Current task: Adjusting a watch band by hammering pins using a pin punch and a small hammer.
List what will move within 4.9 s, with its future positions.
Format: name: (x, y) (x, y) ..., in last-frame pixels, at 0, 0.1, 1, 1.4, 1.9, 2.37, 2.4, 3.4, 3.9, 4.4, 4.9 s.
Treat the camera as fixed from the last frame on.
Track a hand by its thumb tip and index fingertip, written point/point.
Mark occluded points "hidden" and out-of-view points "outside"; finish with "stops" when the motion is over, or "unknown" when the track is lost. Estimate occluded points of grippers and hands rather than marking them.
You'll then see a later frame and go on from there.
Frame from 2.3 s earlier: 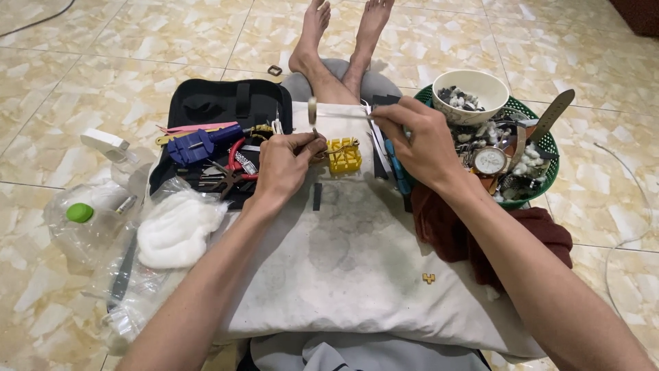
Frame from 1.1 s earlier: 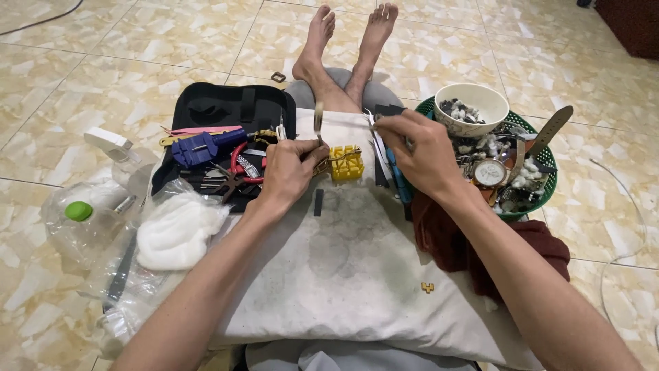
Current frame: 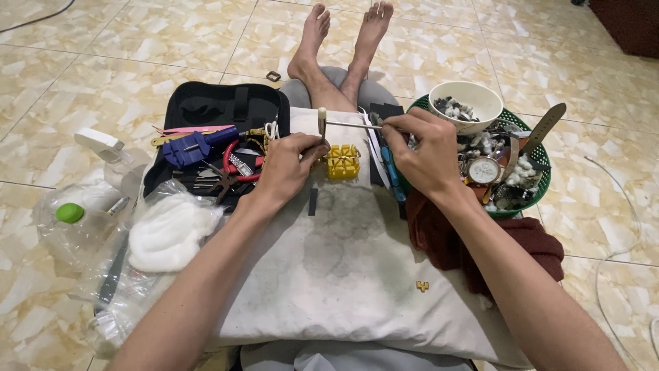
small metal hammer: (348, 125) (350, 115) (347, 126) (347, 113) (340, 139) (346, 151) (346, 153) (371, 148) (370, 144) (379, 148) (371, 147)
metal pin punch: (323, 141) (323, 140) (320, 142) (320, 141) (310, 128) (312, 117) (313, 117) (324, 141) (325, 139) (329, 137) (325, 124)
gold watch band piece: (337, 157) (337, 156) (336, 156) (335, 158) (331, 151) (332, 137) (333, 137) (342, 156) (342, 156) (348, 147) (339, 137)
left hand: (325, 146)/(327, 145) (323, 146)/(327, 144) (325, 149)/(327, 144) (323, 148)/(325, 144) (319, 141)/(323, 135) (322, 125)/(324, 125) (323, 125)/(325, 126) (337, 147)/(335, 146) (342, 143)/(344, 146) (343, 146)/(342, 142) (339, 139)/(334, 132)
right hand: (389, 123)/(382, 124) (394, 117)/(385, 119) (388, 123)/(378, 126) (389, 117)/(380, 119) (369, 136)/(365, 139) (349, 152)/(344, 150) (344, 153)/(339, 150) (347, 163)/(343, 166) (343, 163)/(340, 165) (344, 164)/(341, 156) (365, 182)/(366, 160)

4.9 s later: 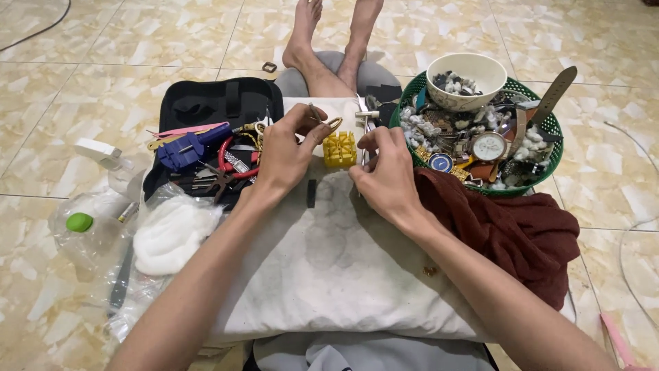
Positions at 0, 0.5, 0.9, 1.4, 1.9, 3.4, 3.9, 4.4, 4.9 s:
small metal hammer: (366, 132) (351, 138) (356, 131) (352, 126) (345, 129) (338, 142) (345, 141) stops
metal pin punch: (315, 113) (317, 116) (314, 115) (311, 115) (311, 120) (311, 133) (312, 139) (313, 137) (314, 127)
gold watch band piece: (331, 125) (330, 128) (327, 129) (323, 129) (321, 132) (319, 139) (320, 145) (322, 143) (321, 138)
left hand: (331, 127)/(326, 120) (328, 129)/(327, 123) (322, 127)/(321, 121) (315, 130)/(318, 122) (307, 138)/(315, 130) (307, 141)/(316, 137) (308, 152)/(317, 148) (308, 151)/(315, 149) (311, 138)/(319, 138)
right hand: (362, 169)/(362, 146) (357, 166)/(349, 142) (369, 154)/(362, 133) (368, 148)/(359, 132) (364, 152)/(355, 136) (360, 162)/(344, 145) (368, 163)/(355, 149) stops

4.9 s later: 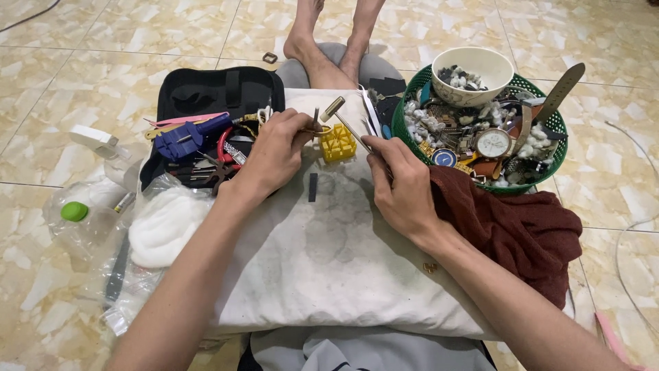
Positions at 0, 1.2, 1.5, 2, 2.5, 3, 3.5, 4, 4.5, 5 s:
small metal hammer: (350, 130) (373, 112) (368, 119) (360, 129) stops
metal pin punch: (316, 118) (338, 117) (339, 108) (323, 123) (328, 132) (323, 132) (326, 131) (329, 128) (323, 122) (316, 136)
gold watch band piece: (322, 130) (354, 125) (340, 126) (328, 142) (336, 146) (334, 146) (339, 145) (343, 145) (343, 142) (336, 148)
yellow band holder block: (338, 144) (340, 148) (328, 152) (330, 154) (335, 160) stops
left hand: (312, 130)/(321, 129) (344, 124)/(350, 125) (329, 123)/(337, 120) (318, 143)/(320, 139) (329, 152)/(326, 147) (323, 153)/(324, 145) (324, 148)/(328, 141) (327, 145)/(331, 139) (321, 145)/(325, 138) (312, 148)/(315, 143)
right hand: (372, 155)/(360, 138) (391, 145)/(383, 125) (388, 148)/(378, 129) (383, 155)/(371, 137) (352, 168)/(346, 142) (359, 149)/(349, 141) (352, 152)/(348, 144) (357, 153)/(350, 137) (366, 145)/(370, 137) (362, 151)/(359, 145)

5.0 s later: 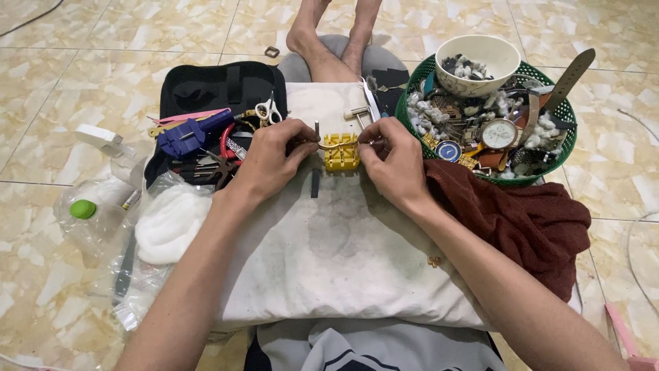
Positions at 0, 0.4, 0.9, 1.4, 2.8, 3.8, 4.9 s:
small metal hammer: (359, 121) (359, 121) (359, 121) (364, 127) (341, 116) (342, 116) (343, 109)
right hand: (365, 146)/(362, 141) (339, 165)/(342, 141) (370, 153)/(360, 126) (385, 157)/(379, 144) (369, 129)/(364, 129) (372, 128)/(365, 128) (374, 122)/(364, 125)

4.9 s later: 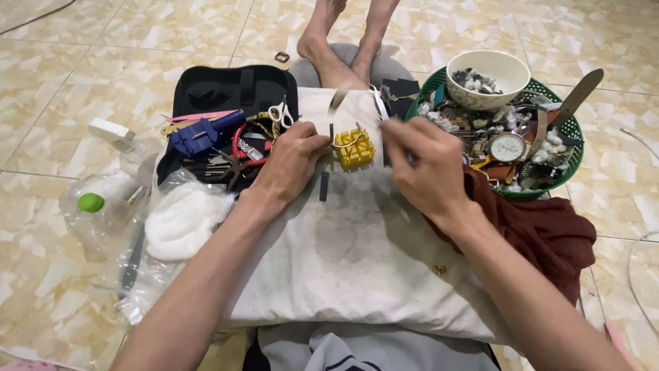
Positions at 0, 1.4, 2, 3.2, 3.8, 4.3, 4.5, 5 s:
small metal hammer: (359, 112) (352, 123) (356, 124) (368, 105) (361, 122) (357, 128) (358, 128) (379, 98)
right hand: (387, 127)/(377, 129) (378, 137)/(372, 139) (383, 135)/(376, 134) (397, 130)/(387, 129) (392, 135)/(384, 139) (388, 137)/(379, 142) (388, 144)/(379, 143) (408, 117)/(396, 112)

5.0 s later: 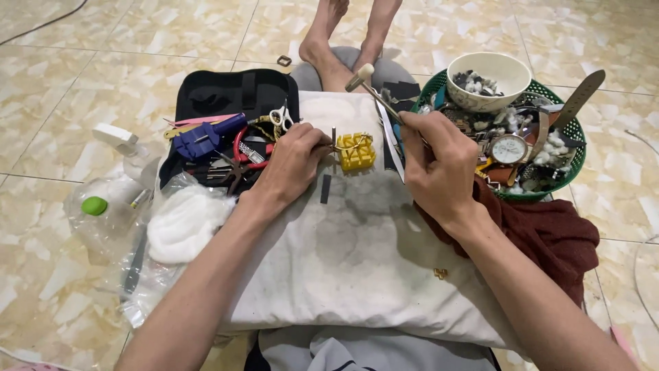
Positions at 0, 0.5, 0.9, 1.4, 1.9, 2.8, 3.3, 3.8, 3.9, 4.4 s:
small metal hammer: (380, 100) (367, 112) (360, 125) (356, 118) stops
metal pin punch: (334, 138) (334, 132) (332, 125) (333, 120) (327, 112) (337, 116) (328, 112) (332, 118) (332, 119) (315, 116)
gold watch band piece: (349, 146) (350, 142) (350, 135) (344, 136) (345, 125) (348, 134) (345, 127) (346, 133) (345, 137) (346, 140)
yellow band holder block: (355, 153) (355, 153) (362, 143) (360, 136) (372, 127) (375, 121) stops
left hand: (331, 148)/(330, 145) (331, 145)/(332, 144) (330, 144)/(336, 140) (329, 142)/(339, 136) (326, 132)/(335, 130) (337, 138)/(347, 137) (336, 131)/(344, 128) (339, 124)/(346, 127) (335, 122)/(341, 120) (324, 113)/(327, 121)
right hand: (409, 119)/(397, 114) (395, 147)/(380, 131) (392, 164)/(381, 143) (349, 154)/(377, 139) (380, 142)/(378, 131) (352, 149)/(349, 155) (355, 150)/(352, 147) stops

